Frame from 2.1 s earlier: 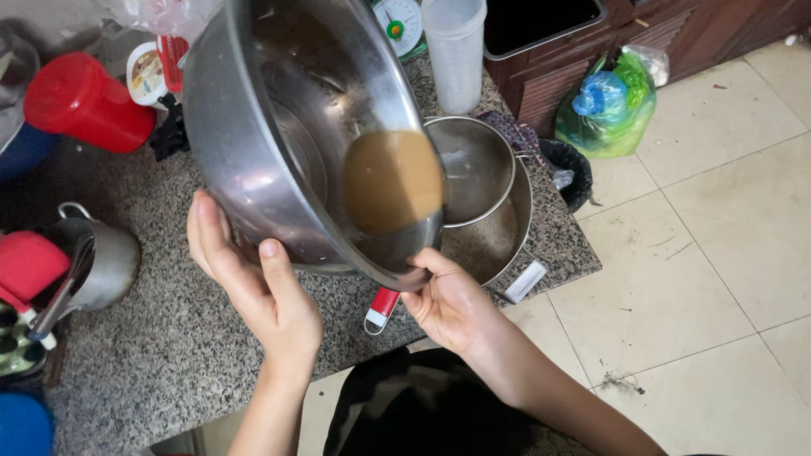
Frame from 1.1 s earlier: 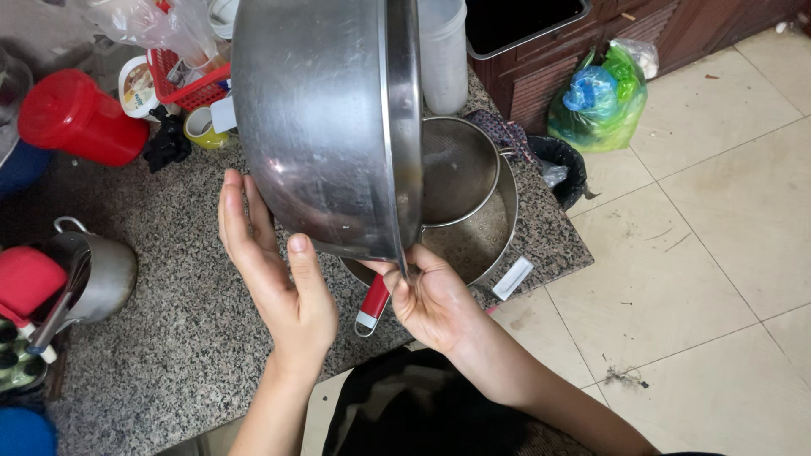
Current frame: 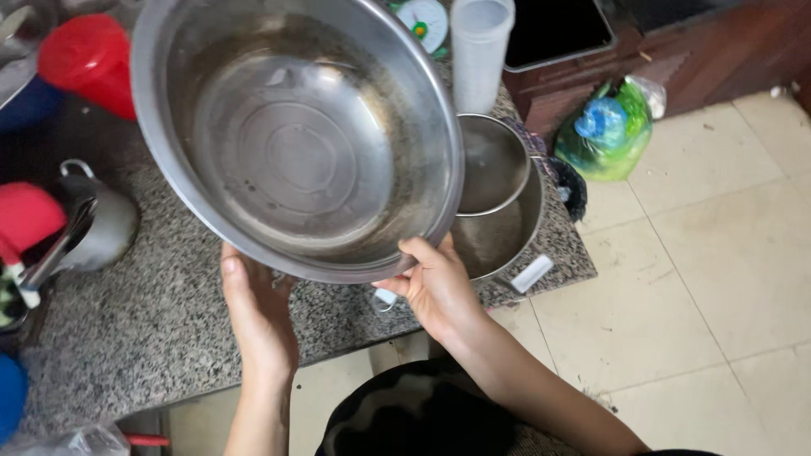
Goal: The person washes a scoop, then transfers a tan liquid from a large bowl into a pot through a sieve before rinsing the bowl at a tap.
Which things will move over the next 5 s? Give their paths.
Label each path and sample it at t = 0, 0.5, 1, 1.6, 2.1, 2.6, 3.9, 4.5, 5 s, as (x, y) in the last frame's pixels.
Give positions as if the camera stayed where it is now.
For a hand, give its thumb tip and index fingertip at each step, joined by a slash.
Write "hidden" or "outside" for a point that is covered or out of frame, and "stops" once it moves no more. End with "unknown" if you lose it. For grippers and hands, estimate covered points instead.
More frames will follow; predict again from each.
large stainless steel bowl: (298, 137) (179, 283) outside outside outside (151, 452) (147, 440) (140, 444) (132, 446)
left hand: (231, 262)/(238, 217) (204, 393)/(223, 380) outside outside outside outside outside outside outside
right hand: (405, 240)/(409, 226) (301, 333)/(312, 289) outside/(216, 440) (93, 424)/(94, 404) (24, 446)/(42, 425) (9, 439)/(29, 430) (6, 430)/(33, 416) (8, 427)/(39, 410) (9, 424)/(42, 408)

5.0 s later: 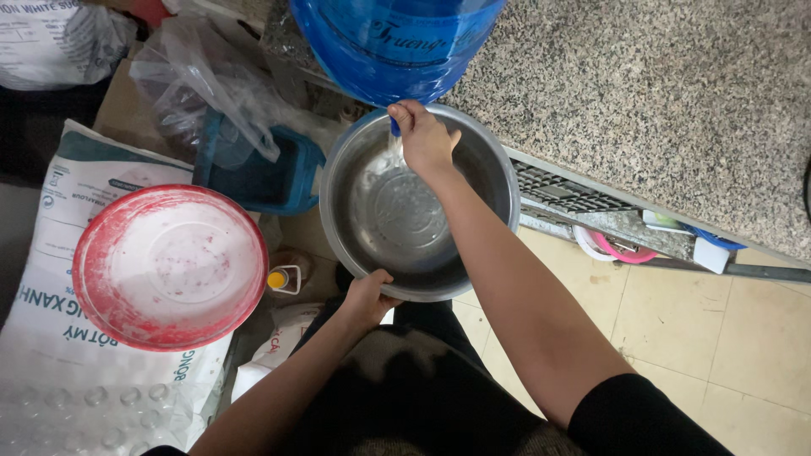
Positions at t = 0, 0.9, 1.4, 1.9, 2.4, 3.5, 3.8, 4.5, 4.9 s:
left hand: (388, 275)/(388, 274) (385, 275)/(386, 273) (384, 276)/(387, 276) (390, 275)/(394, 273) (390, 276)/(393, 271) (395, 282)/(391, 272) (398, 283)/(395, 276) stops
right hand: (393, 106)/(396, 109) (393, 105)/(395, 109) (391, 104)/(395, 108) (391, 104)/(394, 108) (392, 104)/(394, 109) (392, 117)/(397, 119) (398, 119)/(400, 120) (395, 122)/(400, 127) (396, 124)/(398, 131)

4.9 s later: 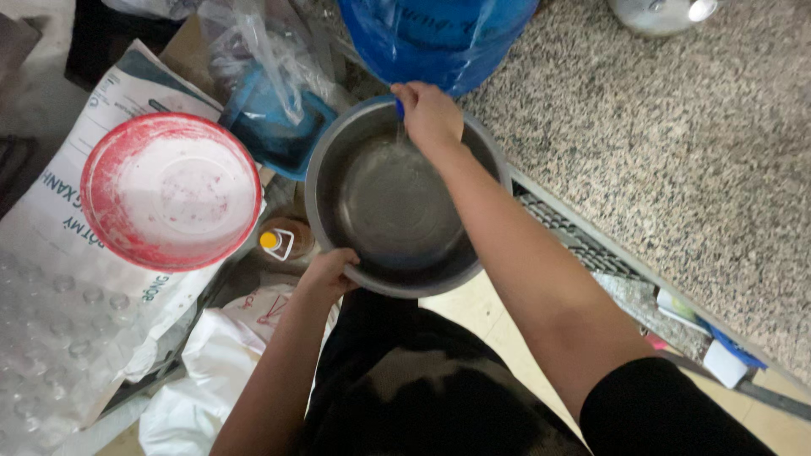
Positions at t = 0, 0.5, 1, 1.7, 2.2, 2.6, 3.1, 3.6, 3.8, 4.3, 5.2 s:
left hand: (356, 258)/(356, 250) (356, 255)/(353, 243) (351, 253)/(347, 241) (352, 253)/(349, 237) (350, 251)/(349, 242) (349, 250)/(347, 240) (347, 249)/(349, 242) (346, 244)/(316, 214) (336, 227)/(304, 206) (310, 139)/(304, 147) (313, 143)/(307, 146)
right hand: (396, 84)/(399, 96) (395, 80)/(399, 100) (392, 81)/(398, 101) (384, 75)/(391, 95) (383, 74)/(395, 94) (388, 75)/(400, 92) (387, 74)/(401, 95) (389, 74)/(400, 92) (389, 72)/(400, 90) (388, 74)/(398, 90) (388, 67)/(398, 86)

